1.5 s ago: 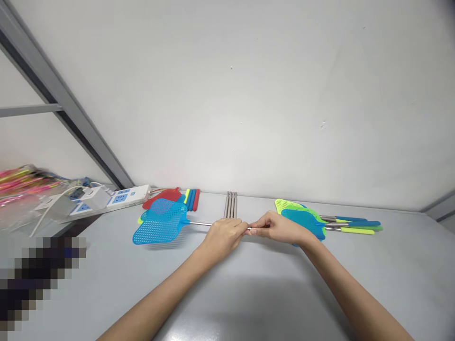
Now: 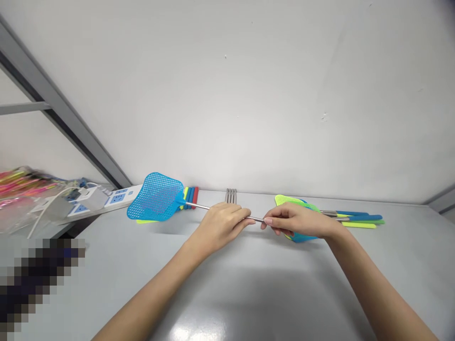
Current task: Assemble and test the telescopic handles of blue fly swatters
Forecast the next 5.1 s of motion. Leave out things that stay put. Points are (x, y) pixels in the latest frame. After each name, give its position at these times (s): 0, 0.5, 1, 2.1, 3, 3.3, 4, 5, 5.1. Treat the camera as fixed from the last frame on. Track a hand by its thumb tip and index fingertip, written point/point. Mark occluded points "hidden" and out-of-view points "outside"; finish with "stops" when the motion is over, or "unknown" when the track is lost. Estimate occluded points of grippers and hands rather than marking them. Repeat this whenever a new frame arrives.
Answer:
blue fly swatter with telescopic metal handle: (158, 198) (163, 198) (161, 202) (145, 209) (155, 211) (154, 210) (153, 208) (145, 202) (145, 202)
left hand: (253, 222)/(246, 221) (245, 218)/(237, 220) (244, 219)/(235, 222) (251, 229)/(246, 233) (251, 232)/(245, 236) (251, 232)/(244, 237) (249, 230)/(241, 234) (245, 226)/(233, 226) (245, 225)/(233, 225)
right hand: (266, 223)/(266, 234) (267, 220)/(271, 232) (270, 220)/(274, 233) (257, 230)/(276, 239) (256, 233)/(274, 246) (254, 231)/(261, 247) (253, 230)/(265, 243) (256, 228)/(269, 239) (257, 227)/(271, 238)

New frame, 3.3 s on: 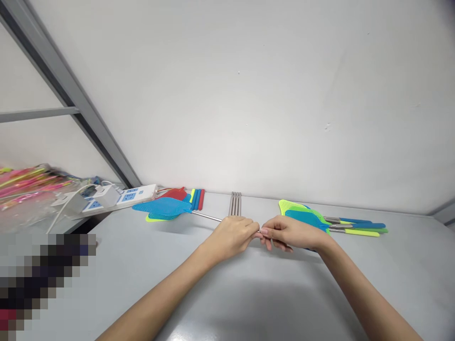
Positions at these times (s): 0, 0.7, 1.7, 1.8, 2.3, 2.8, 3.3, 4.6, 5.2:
blue fly swatter with telescopic metal handle: (167, 207) (167, 206) (161, 200) (161, 199) (159, 200) (158, 200) (158, 199) (163, 197) (163, 200)
left hand: (256, 233)/(250, 237) (255, 231)/(247, 234) (252, 227)/(240, 227) (251, 226)/(240, 226) (249, 224)/(237, 224) (247, 223)/(234, 223) (245, 222)/(233, 222) (236, 213)/(228, 216) (232, 211)/(230, 214)
right hand: (260, 231)/(266, 247) (260, 230)/(271, 243) (262, 228)/(275, 239) (264, 227)/(277, 238) (266, 226)/(280, 238) (267, 225)/(280, 237) (269, 225)/(282, 236) (271, 221)/(282, 232) (272, 220)/(283, 232)

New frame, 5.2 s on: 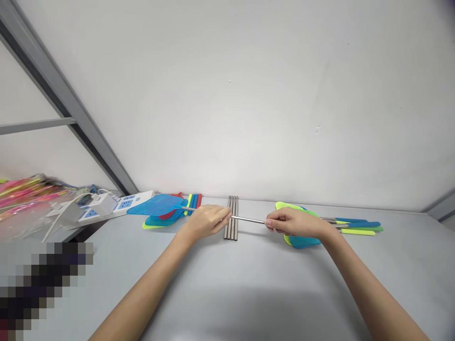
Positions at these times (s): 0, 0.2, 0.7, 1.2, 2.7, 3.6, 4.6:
blue fly swatter with telescopic metal handle: (159, 206) (159, 204) (159, 204) (153, 204) (147, 204) (145, 193) (144, 198)
left hand: (228, 215)/(226, 218) (228, 214)/(225, 218) (224, 215)/(220, 220) (223, 216)/(217, 220) (254, 223)/(247, 229) (251, 226)/(239, 227) (245, 224)/(233, 226)
right hand: (268, 223)/(278, 234) (268, 223)/(279, 235) (267, 224)/(276, 236) (267, 224)/(276, 236) (261, 226)/(255, 237) (261, 230)/(249, 234) (268, 232)/(262, 242)

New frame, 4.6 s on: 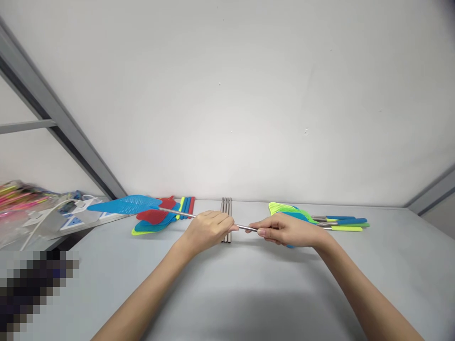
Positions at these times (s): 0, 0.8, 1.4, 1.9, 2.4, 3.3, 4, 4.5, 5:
blue fly swatter with telescopic metal handle: (130, 205) (127, 206) (129, 206) (129, 203) (134, 211) (118, 220) (116, 218) (129, 230) (125, 244)
left hand: (237, 228)/(225, 229) (234, 225)/(222, 228) (233, 224)/(222, 227) (234, 221)/(222, 223) (239, 223)/(229, 226) (249, 231)/(237, 235) (252, 235)/(239, 238) (254, 236)/(251, 239) (253, 247)/(249, 251)
right hand: (259, 234)/(254, 245) (261, 231)/(255, 241) (262, 231)/(253, 237) (263, 227)/(268, 237) (268, 227)/(271, 235) (263, 231)/(264, 241) (261, 236)/(261, 245) (259, 237)/(267, 247) (256, 246)/(260, 257)

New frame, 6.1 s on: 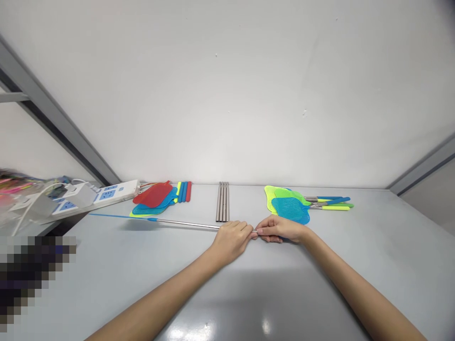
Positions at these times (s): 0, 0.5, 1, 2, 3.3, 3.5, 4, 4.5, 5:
blue fly swatter with telescopic metal handle: (127, 217) (117, 218) (118, 217) (117, 214) (126, 195) (130, 197) (126, 205) (135, 198) (137, 194)
left hand: (255, 233)/(247, 237) (250, 238)/(242, 240) (248, 237)/(240, 241) (245, 236)/(236, 239) (245, 239)/(234, 242) (244, 238)/(234, 241) (249, 243)/(245, 248) (246, 239)/(245, 247) (246, 238)/(248, 242)
right hand: (259, 233)/(261, 241) (255, 237)/(269, 247) (254, 238)/(258, 248) (254, 236)/(256, 248) (250, 242)/(262, 252) (251, 242)/(261, 252) (252, 242)/(259, 256) (252, 241)/(253, 254) (253, 241)/(252, 253)

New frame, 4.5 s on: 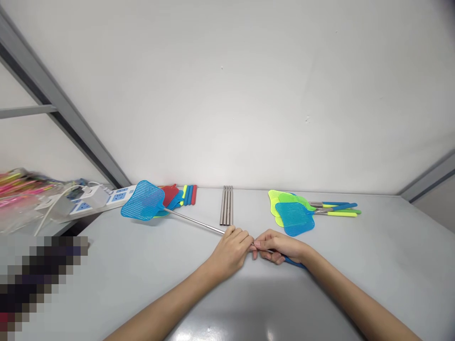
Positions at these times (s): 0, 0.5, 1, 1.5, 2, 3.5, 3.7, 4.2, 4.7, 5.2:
blue fly swatter with telescopic metal handle: (144, 201) (147, 197) (125, 206) (129, 208) (140, 199) (143, 205) (141, 205) (137, 198) (132, 194) (142, 198)
left hand: (249, 244)/(248, 251) (249, 242)/(251, 247) (251, 246)/(249, 246) (252, 250)/(249, 255) (251, 248)/(250, 246) (254, 252)/(246, 252) (255, 252)/(244, 252) (252, 251)/(238, 250) (247, 246)/(234, 245) (248, 245)/(236, 248)
right hand: (255, 246)/(256, 259) (256, 246)/(255, 257) (258, 245)/(262, 259) (256, 248)/(263, 262) (255, 245)/(254, 257) (253, 246)/(256, 267) (252, 246)/(260, 266) (252, 246)/(265, 262) (254, 245)/(266, 261) (253, 245)/(261, 265)

